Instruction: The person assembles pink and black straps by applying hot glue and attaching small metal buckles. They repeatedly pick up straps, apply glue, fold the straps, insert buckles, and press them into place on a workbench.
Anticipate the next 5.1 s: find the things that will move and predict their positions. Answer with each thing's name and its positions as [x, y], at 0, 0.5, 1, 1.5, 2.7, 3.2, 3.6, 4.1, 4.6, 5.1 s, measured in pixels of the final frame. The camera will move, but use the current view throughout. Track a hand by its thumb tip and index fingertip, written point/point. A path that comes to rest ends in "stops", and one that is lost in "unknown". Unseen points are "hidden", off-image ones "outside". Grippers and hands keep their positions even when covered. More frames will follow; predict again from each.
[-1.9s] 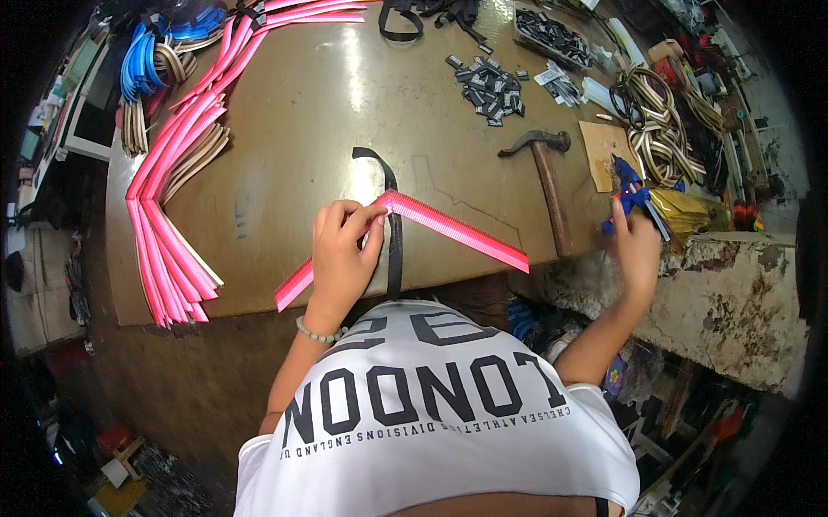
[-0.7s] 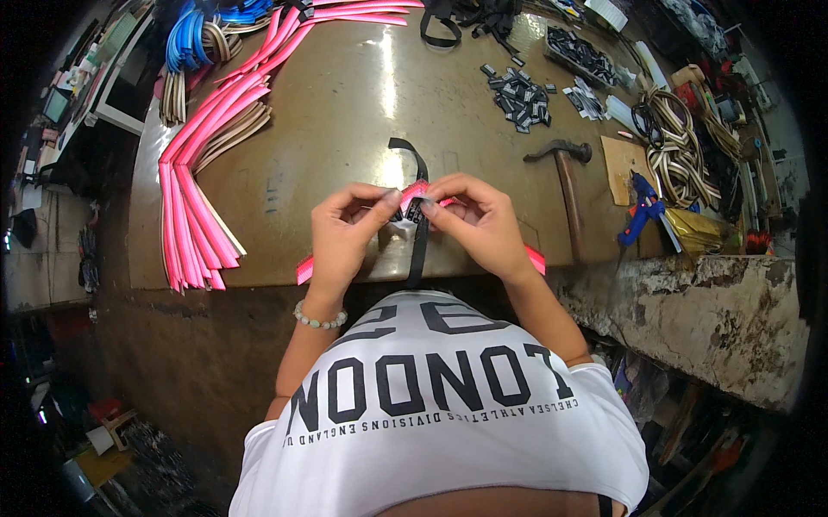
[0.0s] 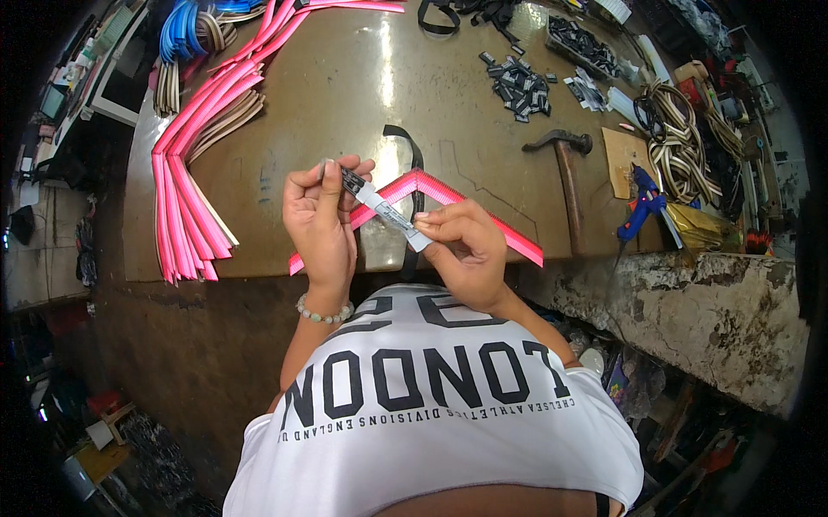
claw hammer with wooden handle: [567, 174] [567, 174] [567, 174] [567, 174] [567, 174] [567, 174] [567, 174] [567, 174] [453, 203] [551, 174]
pink V-shaped strap: [417, 178] [417, 178] [417, 178] [417, 178] [422, 189] [424, 190] [421, 193] [428, 195] [418, 196] [418, 195]
black webbing strip: [418, 207] [418, 207] [418, 207] [418, 207] [418, 207] [425, 214] [435, 180] [424, 147] stops
black and white fabric label: [386, 209] [414, 218] [412, 201] stops
left hand: [312, 169]/[312, 172] [391, 208]/[400, 191] [390, 196]/[402, 195] [407, 205]/[405, 201] [411, 193]/[400, 184] [411, 198]/[405, 191] [416, 200]/[410, 192] [425, 203]/[425, 183] [381, 184]/[387, 165] [401, 215]/[390, 190]
right hand: [422, 241]/[419, 233] [433, 207]/[431, 208] [432, 221]/[423, 201] [431, 207]/[420, 201] [437, 253]/[435, 224] [436, 217]/[433, 197] [435, 175]/[429, 167] [491, 101]/[501, 84] [481, 211]/[495, 214] [544, 199]/[548, 212]

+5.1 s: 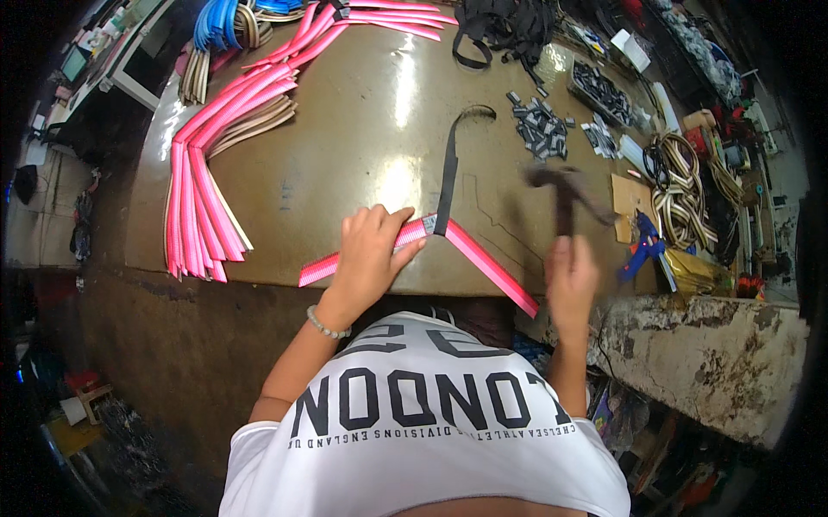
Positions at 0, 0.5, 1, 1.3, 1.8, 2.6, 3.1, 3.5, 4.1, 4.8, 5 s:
blue hot glue gun: [648, 242] [648, 242] [648, 242] [648, 242] [648, 242] [648, 242] [649, 243] [507, 200] [480, 163] [650, 231] [648, 231]
pink V-shaped strap: [437, 224] [423, 50] [335, 8] [335, 8] hidden hidden hidden hidden hidden hidden hidden
black webbing strip: [449, 178] [420, 47] [342, 11] [342, 11] hidden hidden hidden hidden hidden hidden hidden
black webbing strip: [468, 59] [468, 59] [476, 62] [449, 112] [459, 163] [425, 174] stops
left hand: [419, 242]/[411, 215] [388, 48]/[387, 45] [459, 72]/[462, 59] [448, 164]/[453, 153] [419, 252]/[412, 249] [420, 267]/[423, 233] [416, 272]/[425, 235] [417, 274]/[425, 237] [418, 274]/[427, 236] [182, 148]/[170, 154] [197, 151]/[175, 153]
right hand: [554, 239]/[555, 251] [578, 224]/[582, 239] [565, 230]/[577, 243] [524, 228]/[540, 195] [430, 212]/[428, 218] [422, 84]/[437, 74] [634, 242]/[656, 260] [514, 219]/[531, 193] [473, 179]/[492, 156] [637, 246]/[647, 268] [635, 249]/[630, 269]

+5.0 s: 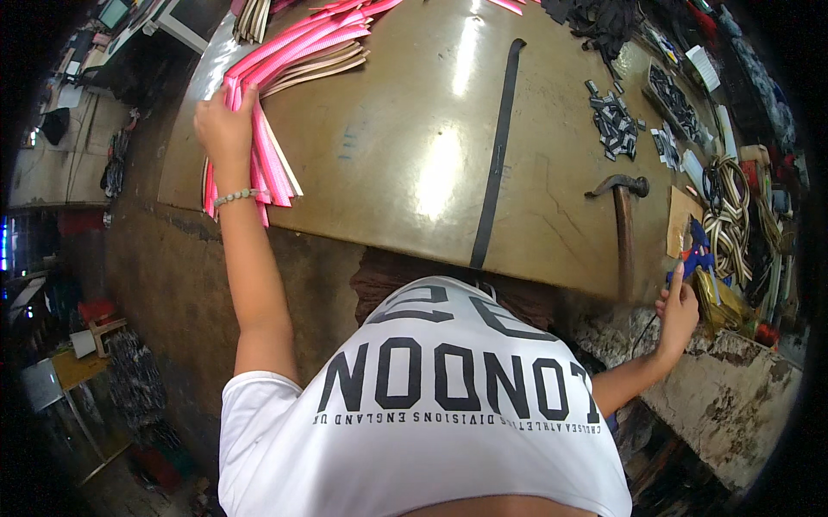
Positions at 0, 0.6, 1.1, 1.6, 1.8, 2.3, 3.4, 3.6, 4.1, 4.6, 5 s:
blue hot glue gun: [697, 252] [697, 252] [697, 252] [697, 252] [697, 252] [698, 250] [553, 205] [689, 210] [696, 259] stops
pink V-shaped strap: [233, 83] [543, 104] [498, 162] [492, 161] [494, 163] [493, 163] [493, 163] [495, 173] stops
small folded black tag: hidden hidden hidden hidden hidden hidden hidden hidden hidden [623, 127] [499, 181]
left hand: [249, 89]/[224, 91] [495, 101]/[485, 98] [479, 162]/[462, 160] [475, 161]/[466, 152] [480, 169]/[492, 153] [482, 175]/[489, 163] [479, 170]/[478, 165] [480, 180]/[479, 172] [479, 183]/[480, 174] [475, 176]/[475, 168] [492, 173]/[485, 167]
right hand: [681, 266]/[670, 285] [556, 148]/[568, 101] [508, 170]/[514, 159] [500, 166]/[503, 161] [500, 169]/[513, 166] [686, 249]/[691, 261] [548, 213]/[564, 194] [673, 215]/[670, 221] [613, 140]/[621, 141] [621, 124]/[617, 123] [510, 181]/[500, 174]

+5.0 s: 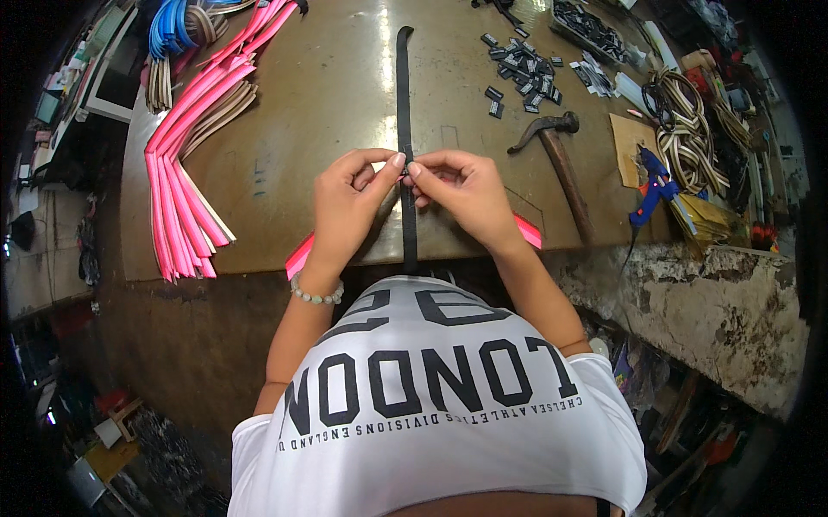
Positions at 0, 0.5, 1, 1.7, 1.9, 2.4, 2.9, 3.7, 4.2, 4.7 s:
claw hammer with wooden handle: [561, 164] [561, 164] [561, 164] [561, 164] [561, 164] [560, 158] [431, 198] [578, 155] stops
black webbing strip: [405, 140] [405, 140] [408, 186] [416, 149] [408, 139] [404, 128] [404, 128] [412, 92] [404, 142] [392, 156]
pink V-shaped strap: [406, 162] [408, 164] [409, 164] [410, 169] [411, 167] [408, 168] [405, 169] [394, 142] [416, 191] [406, 169]
left hand: [396, 162]/[391, 159] [399, 169]/[382, 163] [397, 175]/[394, 164] [403, 173]/[399, 162] [412, 174]/[401, 155] [382, 178]/[378, 164] [384, 191]/[377, 180] [432, 218]/[433, 213] [399, 189]/[393, 182] [391, 175]/[382, 166]
right hand: [415, 165]/[408, 161] [432, 196]/[429, 182] [424, 232]/[407, 216] [414, 145]/[409, 138] [415, 137]/[428, 137] [560, 170]/[577, 170] [444, 207]/[462, 210] [410, 155]/[409, 165] [404, 167]/[390, 163] [402, 169]/[391, 140]

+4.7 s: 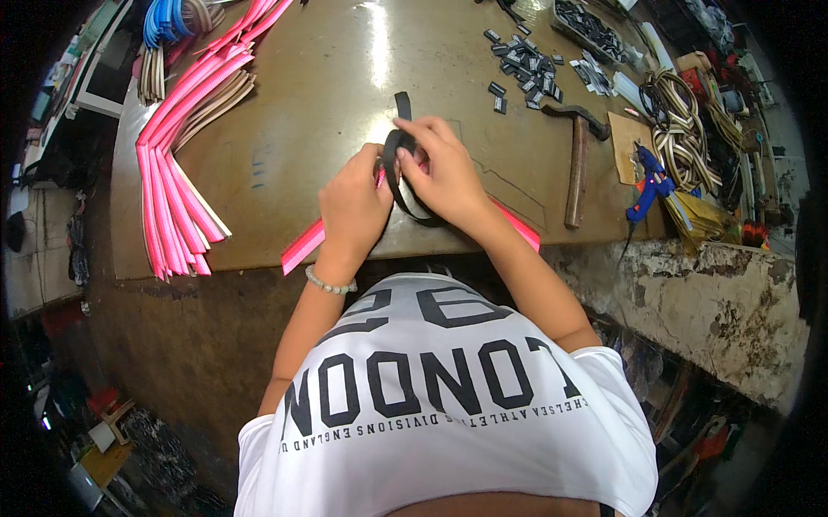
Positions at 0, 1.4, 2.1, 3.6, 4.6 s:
blue hot glue gun: [655, 180] [659, 163] [470, 131] [651, 180] [651, 180]
black webbing strip: [395, 149] [412, 180] stops
left hand: [393, 168]/[383, 159] [394, 173]/[388, 162] [392, 168]/[389, 161] [417, 190]/[415, 177] [422, 196]/[423, 188]
right hand: [404, 163]/[393, 133] [641, 151]/[644, 159] [460, 152]/[484, 126] [456, 175]/[455, 170] [451, 197]/[442, 184]

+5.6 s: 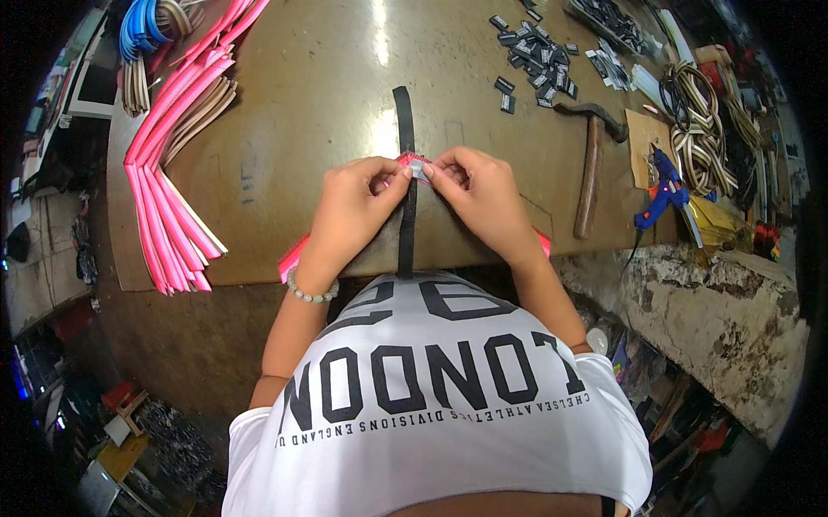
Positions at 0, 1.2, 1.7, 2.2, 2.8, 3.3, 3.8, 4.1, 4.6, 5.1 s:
black webbing strip: [410, 194] [410, 194] [419, 161] [423, 153] [412, 194] [428, 190] [411, 194] stops
left hand: [407, 174]/[397, 172] [401, 178]/[392, 167] [406, 170]/[388, 162] [409, 172]/[393, 160] [400, 183]/[400, 169] [407, 182]/[399, 171] [397, 201]/[392, 185] [398, 192]/[393, 176] [402, 165]/[387, 158] [390, 160]/[378, 154]
right hand: [428, 169]/[437, 171] [422, 167]/[438, 169] [424, 144]/[417, 130] [424, 136]/[417, 126] [429, 167]/[431, 154] [422, 165]/[429, 156] [426, 164]/[431, 156] [428, 168]/[431, 159] [429, 166]/[434, 158] [419, 177]/[424, 166]

